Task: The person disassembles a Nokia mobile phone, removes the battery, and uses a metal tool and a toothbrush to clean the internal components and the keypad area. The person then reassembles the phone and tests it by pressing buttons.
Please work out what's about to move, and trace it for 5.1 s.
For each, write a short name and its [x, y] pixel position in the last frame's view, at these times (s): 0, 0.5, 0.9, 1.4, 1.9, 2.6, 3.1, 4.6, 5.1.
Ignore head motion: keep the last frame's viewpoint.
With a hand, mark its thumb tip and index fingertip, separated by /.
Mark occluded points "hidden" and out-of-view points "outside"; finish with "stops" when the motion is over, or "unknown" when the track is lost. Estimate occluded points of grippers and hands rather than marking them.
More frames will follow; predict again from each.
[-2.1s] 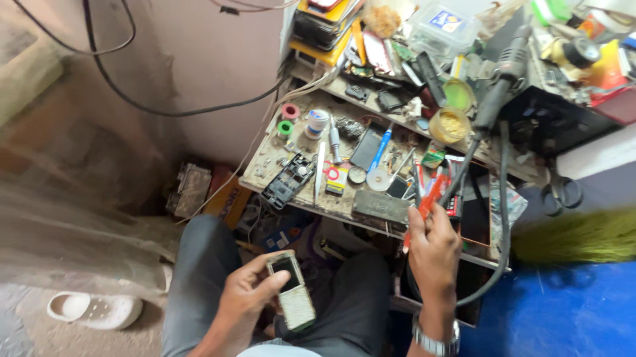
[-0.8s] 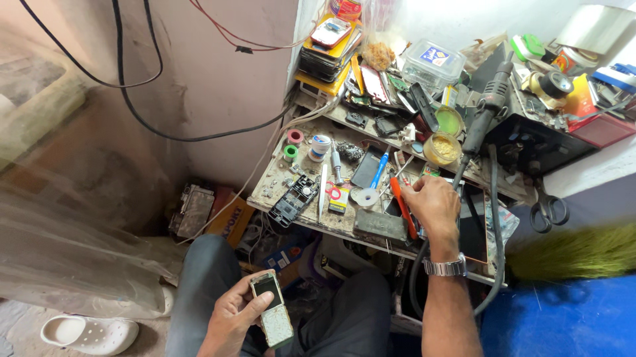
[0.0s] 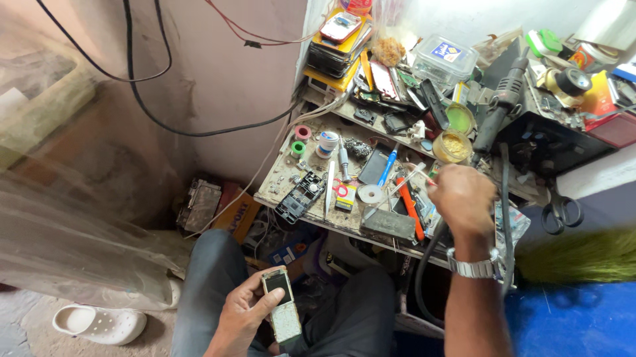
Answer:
phone circuit board with screen and white keypad area: [282, 306] [288, 301] [285, 300] [288, 297] [291, 305] [282, 313] [283, 313] [274, 314] [273, 323]
red and white toothbrush: [427, 178] [440, 166] [392, 176] [428, 171] [323, 269] [360, 273] [332, 280] [312, 277] [319, 291]
left hand: [280, 292]/[284, 273] [287, 289]/[290, 273] [284, 289]/[287, 270] [289, 284]/[293, 264] [293, 286]/[302, 262] [288, 293]/[297, 268] [289, 295]/[299, 271] [280, 298]/[290, 276] [277, 307]/[288, 281]
right hand: [433, 186]/[440, 183] [438, 176]/[446, 175] [376, 191]/[389, 180] [406, 185]/[430, 170] [336, 275]/[317, 254] [368, 275]/[354, 254] [340, 281]/[319, 257] [326, 285]/[304, 260] [328, 294]/[310, 269]

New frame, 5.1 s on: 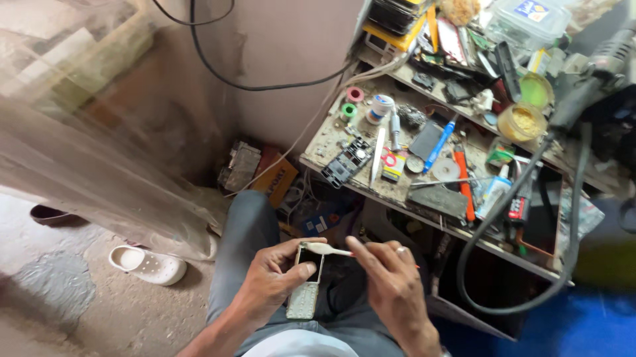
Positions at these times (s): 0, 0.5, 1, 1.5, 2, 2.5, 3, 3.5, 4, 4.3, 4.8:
phone circuit board with screen and white keypad area: [306, 282] [281, 288] [286, 253] [319, 278] [327, 286] [317, 276] [318, 274] [316, 279] [314, 264] [313, 256] [305, 258]
red and white toothbrush: [358, 255] [475, 257] [514, 233] [406, 269] [370, 264] [402, 266] [393, 259] [357, 259] [359, 277] [337, 271] [357, 295]
left hand: [312, 267]/[323, 244] [281, 275]/[291, 253] [286, 241]/[292, 221] [332, 279]/[330, 243] [346, 287]/[342, 254] [336, 278]/[334, 248] [336, 277]/[333, 247] [334, 276]/[331, 248] [295, 241]/[320, 224] [292, 240]/[313, 217] [282, 239]/[303, 214]
right hand: [364, 261]/[349, 233] [459, 253]/[470, 239] [477, 218]/[481, 204] [401, 284]/[403, 270] [373, 277]/[363, 259] [401, 270]/[397, 253] [396, 265]/[390, 247] [363, 270]/[356, 256] [366, 288]/[367, 274] [340, 286]/[341, 267] [353, 300]/[354, 286]

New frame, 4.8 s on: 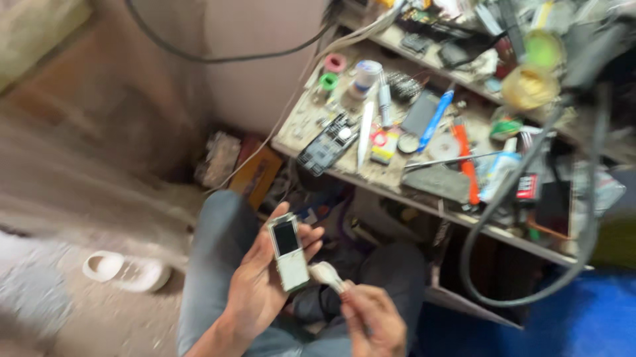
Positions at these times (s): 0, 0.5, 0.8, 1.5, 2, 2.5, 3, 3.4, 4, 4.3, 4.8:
phone circuit board with screen and white keypad area: [289, 253] [303, 250] [315, 280] [357, 272] [406, 228] [338, 136] stops
black phone housing: [329, 145] [329, 145] [329, 145] [329, 145] [327, 139] [265, 158] [285, 246] [324, 262] [321, 269] [320, 274] [320, 277]
red and white toothbrush: [346, 294] [472, 145] [472, 137] stops
thin metal pry tool: [450, 161] [450, 161] [450, 161] [450, 161] [450, 161] [450, 161] [476, 181] [492, 194] [406, 182] [408, 213] [407, 254]
left hand: [261, 233]/[285, 204] [285, 221]/[302, 189] [330, 247]/[336, 214] [322, 214]/[307, 173] [331, 163]/[314, 105] [269, 183]/[249, 119] [286, 251]/[286, 224] [325, 265]/[337, 248] [328, 263]/[339, 241] [326, 268]/[338, 248] [324, 272]/[332, 248]
right hand: [346, 295]/[346, 280] [471, 158]/[485, 136] [351, 288]/[343, 248] [384, 290]/[385, 260] [416, 256]/[428, 230] [343, 162]/[356, 141] [456, 175]/[447, 158] [453, 192]/[480, 180] [397, 235]/[392, 222] [374, 239]/[371, 228] [356, 253]/[357, 247]

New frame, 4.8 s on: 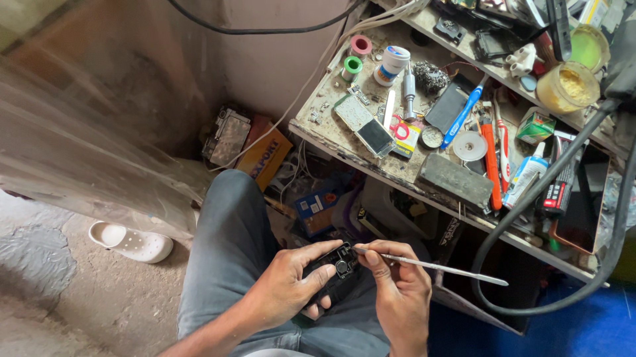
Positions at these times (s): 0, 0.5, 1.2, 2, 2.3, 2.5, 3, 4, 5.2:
phone circuit board with screen and white keypad area: [365, 126] [365, 126] [365, 126] [365, 126] [365, 126] [365, 126] [365, 126] hidden [285, 242]
black phone housing: [329, 275] [327, 276] [327, 276] [326, 280] [325, 278] [324, 278] [326, 278] [297, 263] [273, 223]
thin metal pry tool: [431, 266] [423, 277] [423, 257] [418, 248] [424, 268] [421, 277] [439, 266] [511, 145] [495, 153]
left hand: [333, 270]/[342, 245] [333, 273]/[342, 245] [332, 276]/[342, 248] [330, 280]/[342, 253] [329, 278]/[339, 251] [329, 278]/[340, 250] [329, 277]/[341, 252] [293, 276]/[307, 242] [231, 193]/[287, 193]
right hand: [368, 254]/[369, 248] [359, 257]/[360, 249] [368, 252]/[365, 248] [368, 253]/[364, 249] [360, 260]/[360, 255] [354, 260]/[357, 254] [381, 249]/[380, 242] [492, 165]/[515, 188] [288, 274]/[305, 246]

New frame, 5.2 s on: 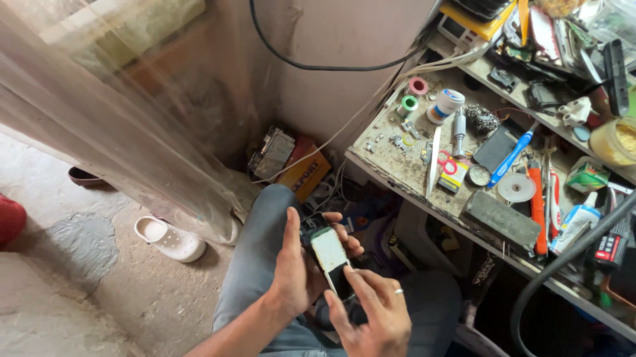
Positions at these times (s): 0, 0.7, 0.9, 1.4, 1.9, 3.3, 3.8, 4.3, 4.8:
phone circuit board with screen and white keypad area: [333, 262] [325, 258] [321, 257] [332, 269] [336, 282] [361, 281] [360, 278] [363, 280] [357, 297]
black phone housing: [320, 243] [321, 257] [318, 259] [330, 270] [336, 283] [360, 285] [360, 282] [363, 284] [357, 295]
left hand: [286, 209]/[336, 216] [329, 237]/[344, 232] [316, 236]/[331, 229] [320, 257]/[331, 252] [322, 277]/[327, 276] [350, 294]/[379, 255] [347, 293]/[385, 272] [347, 294]/[376, 271] [358, 307]/[368, 285]
right hand: [329, 294]/[350, 269] [319, 285]/[341, 260] [340, 290]/[354, 263] [355, 290]/[353, 286] [356, 293]/[347, 282] [392, 292]/[377, 277] [393, 284]/[380, 269] [385, 299]/[390, 267] [361, 305]/[368, 289]

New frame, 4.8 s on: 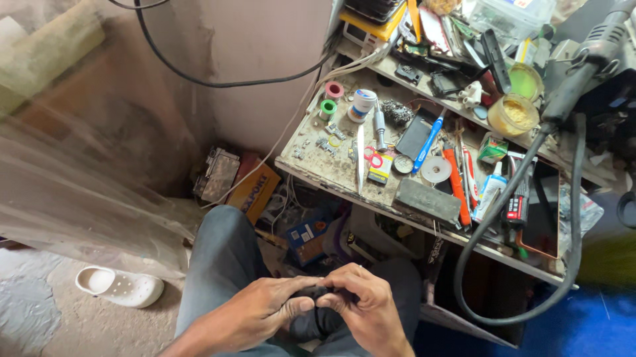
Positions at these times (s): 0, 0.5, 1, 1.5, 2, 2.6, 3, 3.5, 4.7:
black phone housing: [311, 293] [285, 281] [278, 270] [275, 267] [293, 261] [294, 265] [299, 263] [298, 265] [298, 259]
yellow and white phone battery: [380, 169] [380, 169] [384, 159] [416, 154] [351, 232] [320, 282] [302, 273] [293, 274] [298, 278]
left hand: [311, 304]/[321, 280] [268, 258]/[301, 254] [264, 244]/[299, 260] [260, 241]/[294, 238] [280, 237]/[313, 232] [282, 240]/[313, 237] [289, 243]/[315, 245] [284, 247]/[312, 252] [284, 241]/[314, 251]
right hand: [317, 301]/[322, 284] [381, 178]/[385, 152] [380, 170]/[391, 140] [429, 144]/[428, 144] [368, 227]/[357, 209] [333, 284]/[332, 269] [312, 268]/[311, 253] [304, 278]/[297, 255] [310, 281]/[318, 264]

